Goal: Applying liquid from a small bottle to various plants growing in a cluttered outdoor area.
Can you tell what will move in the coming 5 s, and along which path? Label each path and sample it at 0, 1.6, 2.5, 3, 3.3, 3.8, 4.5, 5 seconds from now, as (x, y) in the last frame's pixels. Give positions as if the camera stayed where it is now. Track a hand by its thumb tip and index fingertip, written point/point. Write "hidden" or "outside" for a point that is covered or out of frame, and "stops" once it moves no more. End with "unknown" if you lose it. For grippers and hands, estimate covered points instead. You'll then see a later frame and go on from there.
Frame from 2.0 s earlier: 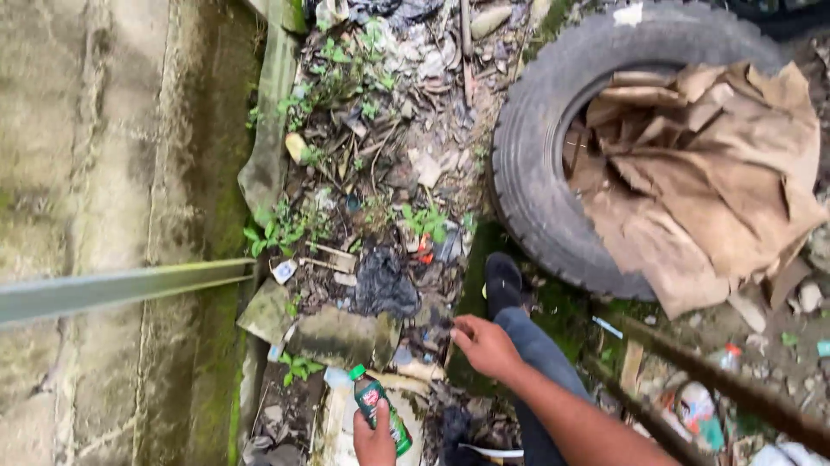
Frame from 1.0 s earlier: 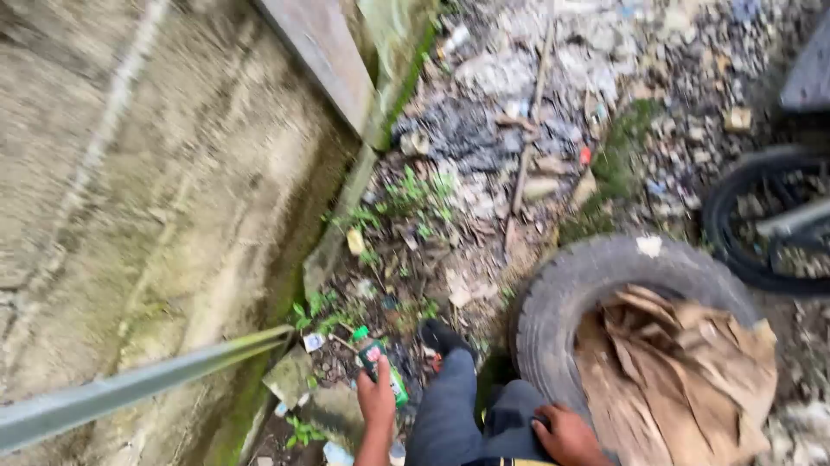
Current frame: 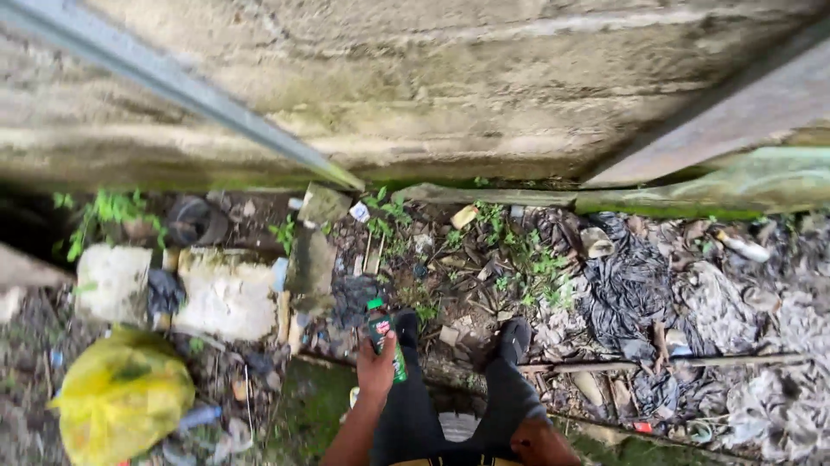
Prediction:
small green-capped bottle with green label: (385, 340) (380, 318) (390, 280) (387, 293) (388, 297) (410, 306) (430, 291) (440, 286)
left hand: (389, 335)/(384, 336) (387, 309)/(379, 312) (390, 277)/(396, 278) (385, 289)/(391, 290) (386, 294)/(392, 294) (412, 303)/(414, 304) (418, 308)/(419, 297) (396, 315)/(393, 305)

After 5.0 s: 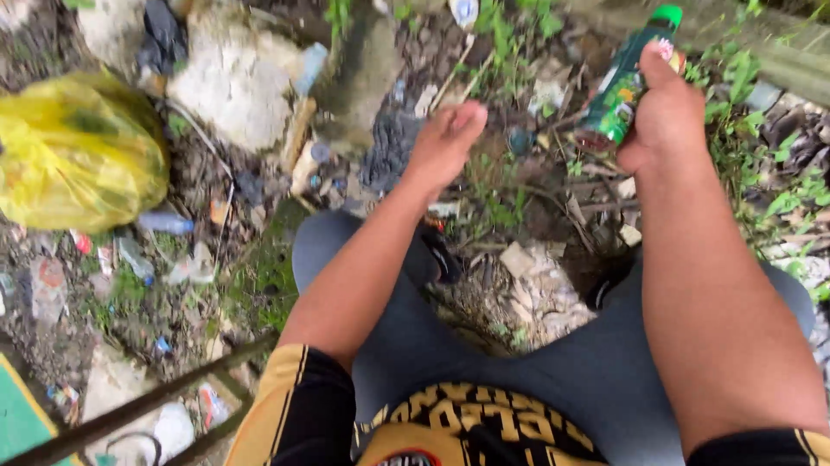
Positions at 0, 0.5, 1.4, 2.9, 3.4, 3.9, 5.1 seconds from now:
small green-capped bottle with green label: (630, 80) (619, 82) (654, 102) (608, 112) (600, 113) (603, 98) (560, 133)
left hand: (487, 106)/(482, 103) (449, 136)/(445, 130) (450, 209)/(443, 170) (432, 248)/(427, 222) (446, 248)/(435, 226) (411, 173)/(429, 136) (563, 113)/(553, 137)
right hand: (646, 47)/(628, 65) (641, 44)/(628, 62) (696, 65)/(665, 84) (624, 81)/(606, 94) (610, 83)/(598, 91) (616, 53)/(608, 77) (564, 111)/(558, 132)

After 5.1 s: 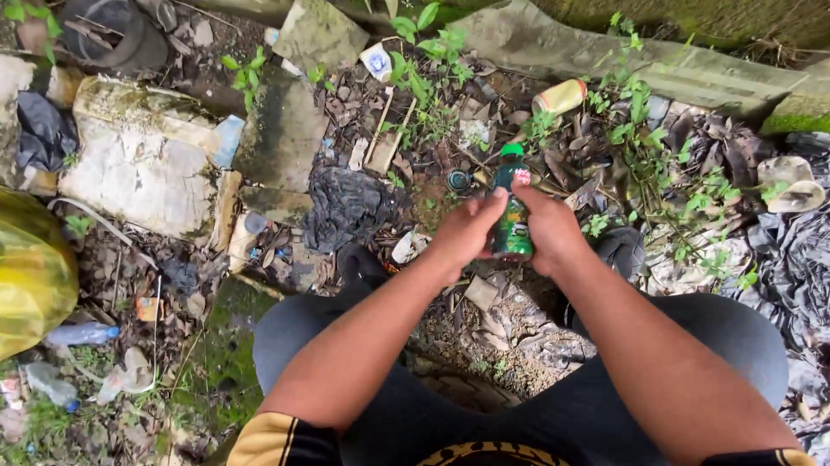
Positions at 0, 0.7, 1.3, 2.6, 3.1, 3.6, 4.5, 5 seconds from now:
small green-capped bottle with green label: (512, 203) (478, 207) (461, 189) (589, 182) (484, 189) (466, 204) (479, 194) (487, 188)
left hand: (514, 192)/(505, 204) (488, 182)/(491, 222) (466, 164)/(474, 204) (533, 177)/(492, 194) (492, 156)/(499, 186) (466, 173)/(476, 195) (530, 161)/(525, 181) (525, 152)/(496, 178)
right hand: (512, 185)/(508, 197) (486, 189)/(477, 206) (471, 175)/(466, 199) (610, 163)/(588, 180) (496, 174)/(487, 196) (475, 184)/(480, 199) (491, 167)/(478, 194) (531, 138)/(499, 167)

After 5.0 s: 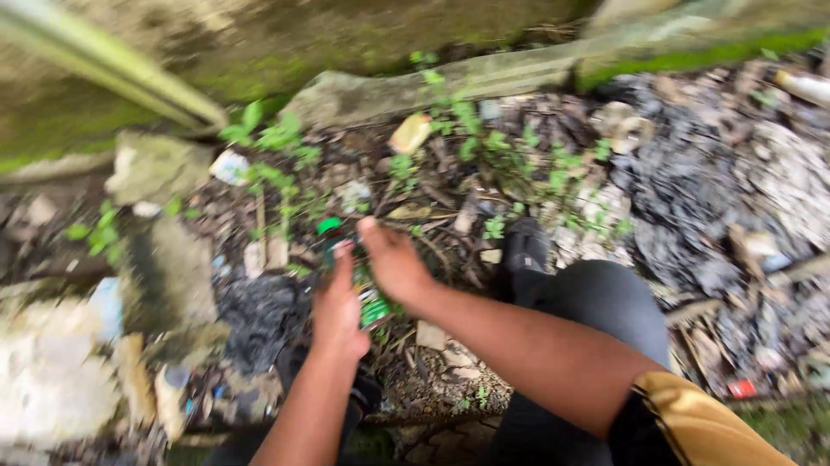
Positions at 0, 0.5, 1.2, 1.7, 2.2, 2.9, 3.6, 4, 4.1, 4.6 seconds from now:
small green-capped bottle with green label: (354, 273) (345, 272) (335, 277) (332, 274) (337, 279) (336, 302) (321, 289) (305, 262) (297, 254) (319, 197)
left hand: (365, 232)/(364, 253) (327, 246)/(347, 266) (315, 249)/(339, 265) (312, 256)/(337, 271) (319, 259)/(346, 271) (313, 276)/(340, 293) (311, 267)/(328, 278) (288, 258)/(298, 243) (271, 261)/(282, 238) (197, 260)/(258, 237)
right hand: (365, 216)/(362, 243) (355, 219)/(355, 240) (362, 215)/(352, 240) (363, 214)/(356, 236) (369, 208)/(369, 224) (358, 217)/(362, 228) (351, 286)/(312, 265) (342, 275)/(287, 247) (327, 267)/(281, 238) (308, 219)/(316, 187)

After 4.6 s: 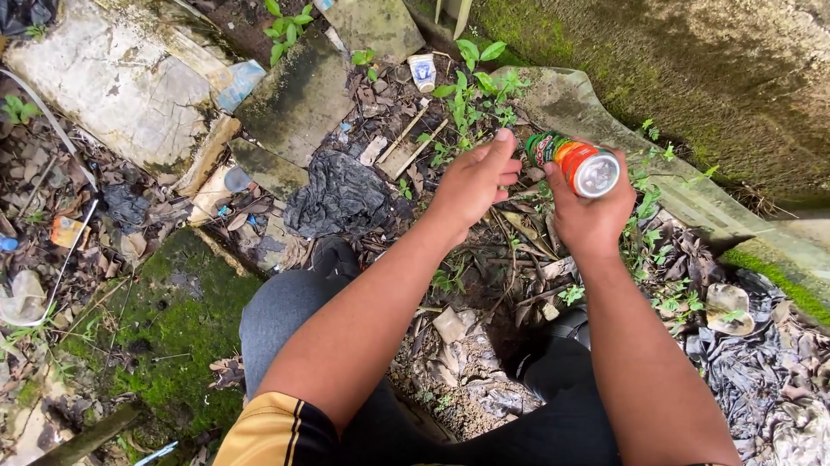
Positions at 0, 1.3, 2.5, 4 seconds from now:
small green-capped bottle with green label: (571, 160) (496, 184) (460, 176) (470, 188)
left hand: (505, 127)/(513, 147) (509, 153)/(511, 183) (491, 169)/(434, 170) (501, 189)/(473, 188)
right hand: (541, 167)/(577, 152) (508, 216)/(509, 175) (543, 230)/(540, 198) (542, 229)/(536, 196)

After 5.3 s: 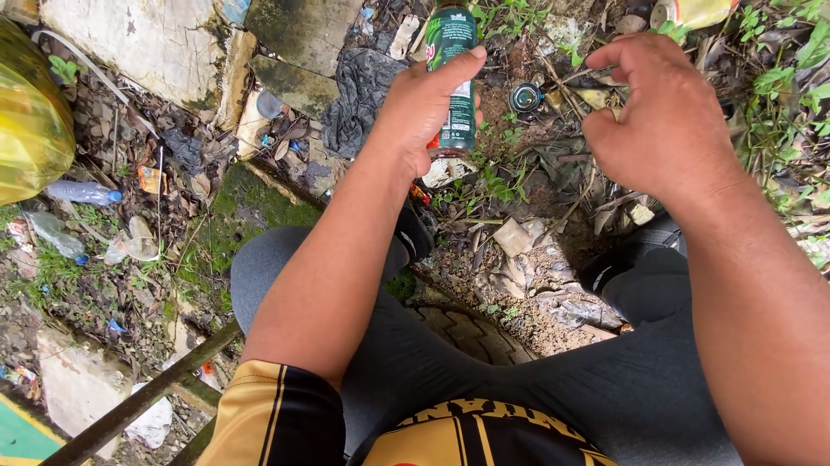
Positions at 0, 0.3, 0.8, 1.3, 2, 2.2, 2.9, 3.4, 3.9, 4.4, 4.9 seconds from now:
small green-capped bottle with green label: (450, 73) (489, 81) (530, 92) (521, 102) (517, 129) (495, 113) (537, 110) (572, 94) (565, 96) (558, 86) (564, 77)
left hand: (482, 55)/(475, 71) (524, 74)/(493, 83) (573, 73)/(514, 95) (560, 86)/(514, 108) (544, 108)/(518, 133) (530, 89)/(504, 118) (558, 124)/(538, 117) (588, 165)/(537, 110) (580, 167)/(526, 109) (587, 162)/(528, 109) (588, 162)/(531, 99)
right hand: (602, 116)/(594, 67) (610, 120)/(602, 69) (641, 161)/(624, 110) (628, 158)/(622, 108) (616, 157)/(607, 108) (616, 157)/(607, 108) (568, 100)/(553, 106) (598, 70)/(601, 90) (601, 68)/(593, 81) (577, 66)/(593, 80) (582, 54)/(583, 90)

